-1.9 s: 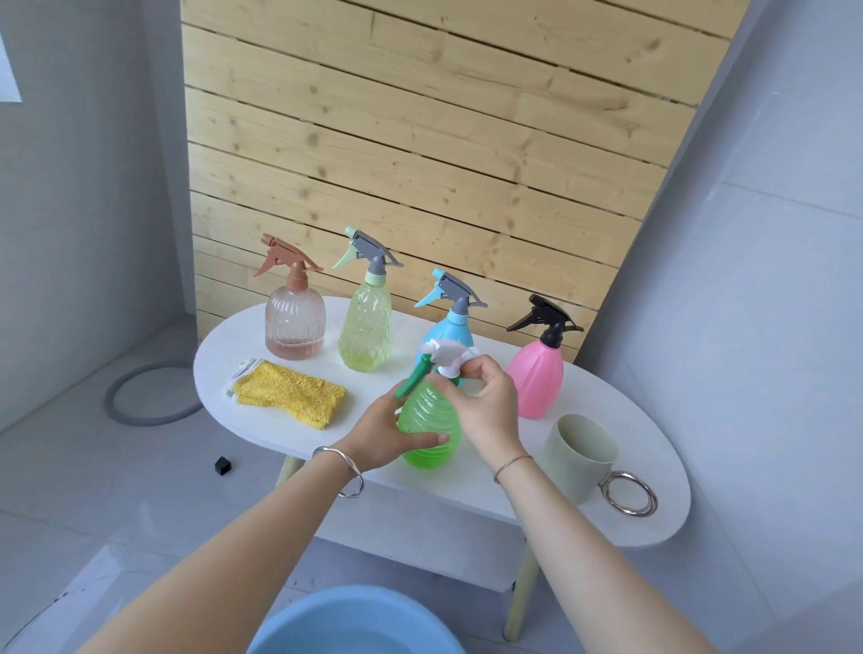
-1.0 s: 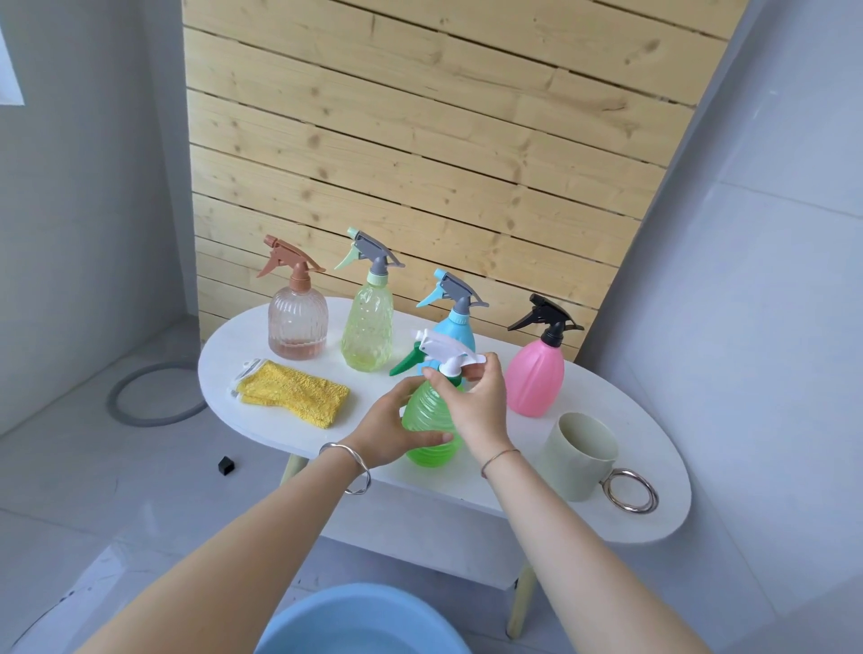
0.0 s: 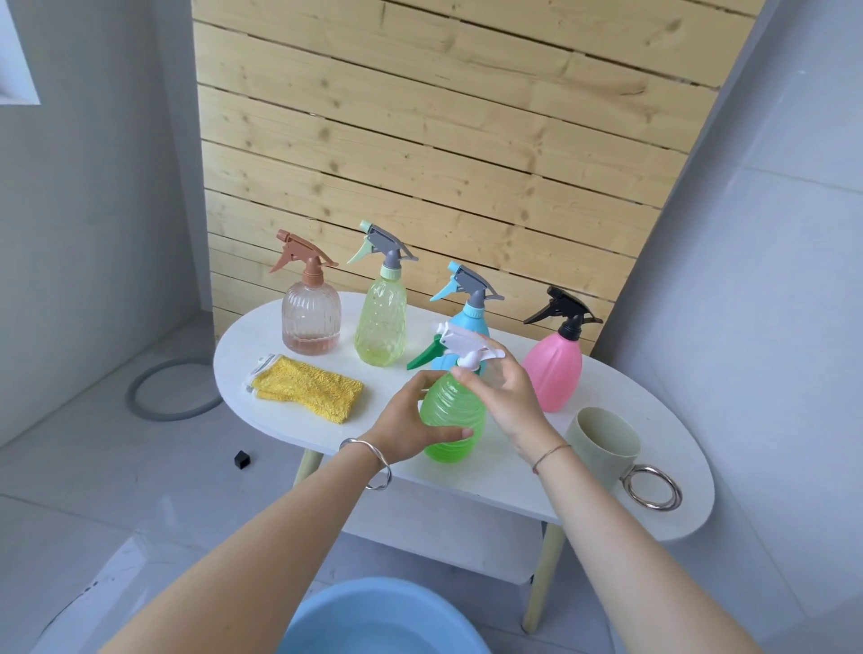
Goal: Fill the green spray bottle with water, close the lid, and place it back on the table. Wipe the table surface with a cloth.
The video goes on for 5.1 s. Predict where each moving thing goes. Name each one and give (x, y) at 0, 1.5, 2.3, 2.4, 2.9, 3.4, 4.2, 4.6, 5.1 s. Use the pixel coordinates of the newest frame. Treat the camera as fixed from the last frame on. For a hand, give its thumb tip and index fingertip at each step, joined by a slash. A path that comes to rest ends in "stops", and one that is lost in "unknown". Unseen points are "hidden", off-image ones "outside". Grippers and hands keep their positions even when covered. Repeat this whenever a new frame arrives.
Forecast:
green ribbed spray bottle with white trigger head: (452, 407) (460, 404) (653, 360) (642, 380) (627, 386) stops
cream mug with metal ring handle: (600, 448) (600, 448) (600, 448) (600, 448) (600, 448) (600, 448) (572, 437) (314, 435) (153, 423)
left hand: (472, 432)/(451, 379) (464, 439)/(454, 392) (571, 354)/(533, 339) (578, 367)/(528, 339) (565, 392)/(531, 345) (567, 394)/(532, 346) (592, 474)/(562, 406) (326, 477)/(316, 394) (163, 464)/(165, 387)
right hand: (449, 369)/(460, 345) (459, 373)/(467, 373) (665, 333)/(664, 326) (653, 353)/(652, 346) (606, 388)/(631, 360) (609, 398)/(638, 362) (654, 412)/(636, 413) (417, 377)/(401, 372) (302, 407)/(306, 380)

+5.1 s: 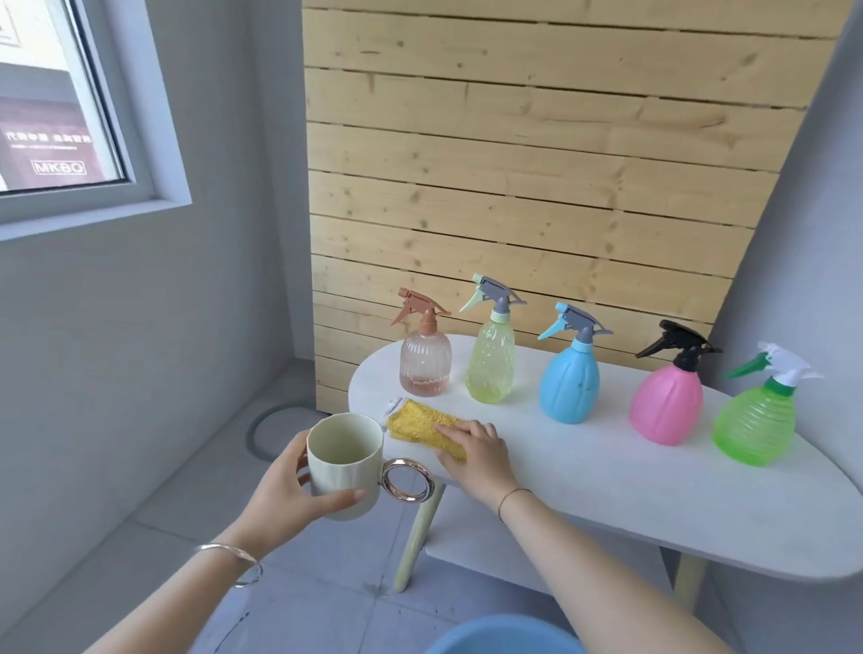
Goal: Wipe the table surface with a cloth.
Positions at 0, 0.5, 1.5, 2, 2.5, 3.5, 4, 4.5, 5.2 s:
cream mug with metal ring handle: (345, 465) (338, 452) (530, 449) (628, 458) (750, 469) (769, 483) (778, 489) stops
yellow cleaning cloth: (427, 426) (420, 426) (656, 471) (801, 513) outside (802, 503) (652, 478) (530, 449) (489, 445)
left hand: (363, 501)/(343, 434) (359, 483)/(337, 425) (558, 483)/(519, 425) (661, 495)/(616, 434) (794, 505)/(728, 441) (696, 457)/(661, 431) (532, 436)/(515, 417) (458, 442)/(446, 423) (429, 425)/(422, 410)
right hand: (438, 446)/(435, 420) (395, 431)/(385, 407) (650, 470)/(636, 435) (791, 507)/(779, 471) outside (825, 498)/(830, 454) (644, 465)/(644, 449) (523, 446)/(519, 418) (490, 450)/(468, 420)

